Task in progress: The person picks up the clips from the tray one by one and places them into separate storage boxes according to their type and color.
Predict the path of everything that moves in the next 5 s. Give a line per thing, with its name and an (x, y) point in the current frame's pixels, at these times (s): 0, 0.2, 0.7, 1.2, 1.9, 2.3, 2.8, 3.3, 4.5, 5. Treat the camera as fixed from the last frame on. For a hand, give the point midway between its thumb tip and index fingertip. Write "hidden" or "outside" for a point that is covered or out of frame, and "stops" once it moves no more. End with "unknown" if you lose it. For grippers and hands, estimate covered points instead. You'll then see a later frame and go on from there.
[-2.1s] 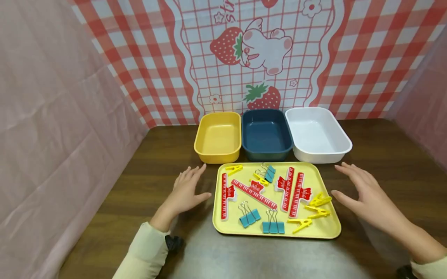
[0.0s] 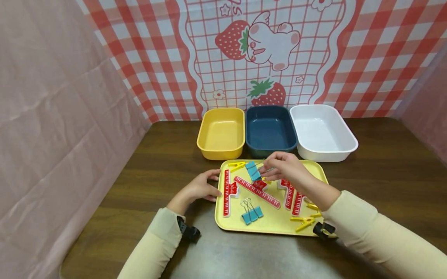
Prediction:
teal binder clip: (254, 171) (246, 159) (234, 141) stops
teal binder clip: (273, 172) (273, 172) (273, 172) (273, 172) (273, 172) (273, 172) (269, 172) (251, 161) (234, 140) (236, 139)
right hand: (267, 163) (259, 153) (245, 136) (245, 135) (266, 149) (269, 160) (271, 164) (261, 151) (245, 131) (246, 141)

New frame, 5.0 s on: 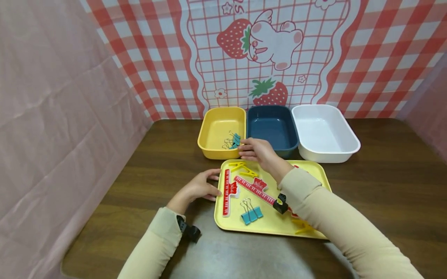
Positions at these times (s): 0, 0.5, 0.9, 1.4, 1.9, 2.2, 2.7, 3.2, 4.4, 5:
teal binder clip: (251, 215) (251, 215) (252, 216) (244, 200) (236, 174) (233, 149) (233, 143) stops
red piano-pattern bag clip: (228, 192) (228, 192) (228, 192) (228, 192) (228, 192) (228, 192) (228, 192) (228, 192) (228, 188) (230, 177)
right hand: (246, 140) (242, 167) (251, 198) (251, 189) (245, 161) (247, 143) (246, 134) (242, 145) (236, 186) (238, 176)

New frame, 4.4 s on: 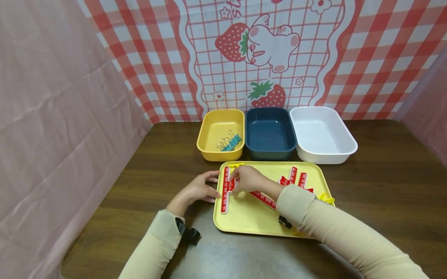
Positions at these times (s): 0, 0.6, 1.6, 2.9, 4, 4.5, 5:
red piano-pattern bag clip: (227, 189) (229, 179) (239, 165) (267, 135) (269, 145) (273, 143) (273, 143)
right hand: (235, 188) (237, 178) (247, 165) (273, 137) (275, 138) (265, 155) (260, 168)

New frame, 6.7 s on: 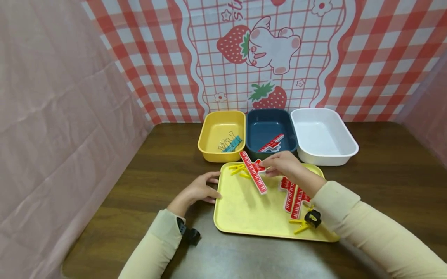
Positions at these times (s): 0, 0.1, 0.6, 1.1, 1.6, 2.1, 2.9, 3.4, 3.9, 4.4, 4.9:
red piano-pattern bag clip: (254, 171) (256, 168) (264, 148) (269, 139) (268, 142) (260, 137) stops
red piano-pattern bag clip: (290, 190) (290, 190) (290, 190) (290, 190) (290, 190) (290, 190) (290, 190) (290, 190) (289, 188) (286, 174) (280, 153)
right hand: (264, 165) (266, 161) (275, 144) (283, 136) (286, 132) (288, 134) (287, 156) (286, 179) (285, 182) (285, 166) (284, 148)

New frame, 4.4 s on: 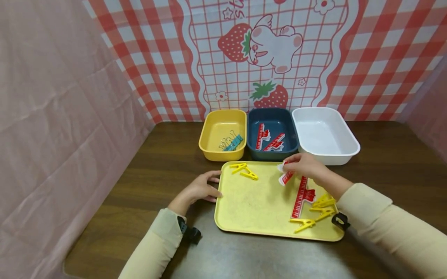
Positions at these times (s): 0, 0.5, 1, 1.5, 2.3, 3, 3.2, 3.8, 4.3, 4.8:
red piano-pattern bag clip: (287, 174) (282, 152) (279, 130) (275, 131) (269, 140) stops
red piano-pattern bag clip: (302, 195) (302, 195) (302, 195) (302, 195) (302, 195) (302, 195) (302, 195) (295, 196) (288, 192) (286, 193)
right hand: (286, 165) (285, 148) (289, 126) (289, 126) (299, 137) (298, 175) (300, 190) (300, 197) (293, 189) (292, 193)

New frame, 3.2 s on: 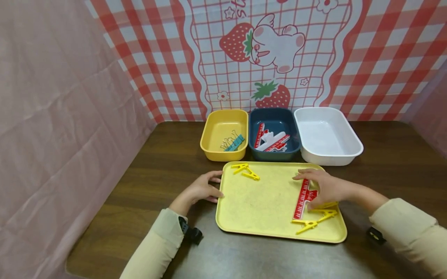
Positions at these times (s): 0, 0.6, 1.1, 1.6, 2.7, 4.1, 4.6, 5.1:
red piano-pattern bag clip: (304, 196) (297, 197) (290, 193) (288, 194) (273, 140) (280, 146) stops
right hand: (302, 191) (302, 198) (295, 190) (294, 194) (280, 144) (259, 159) (254, 175) (258, 171)

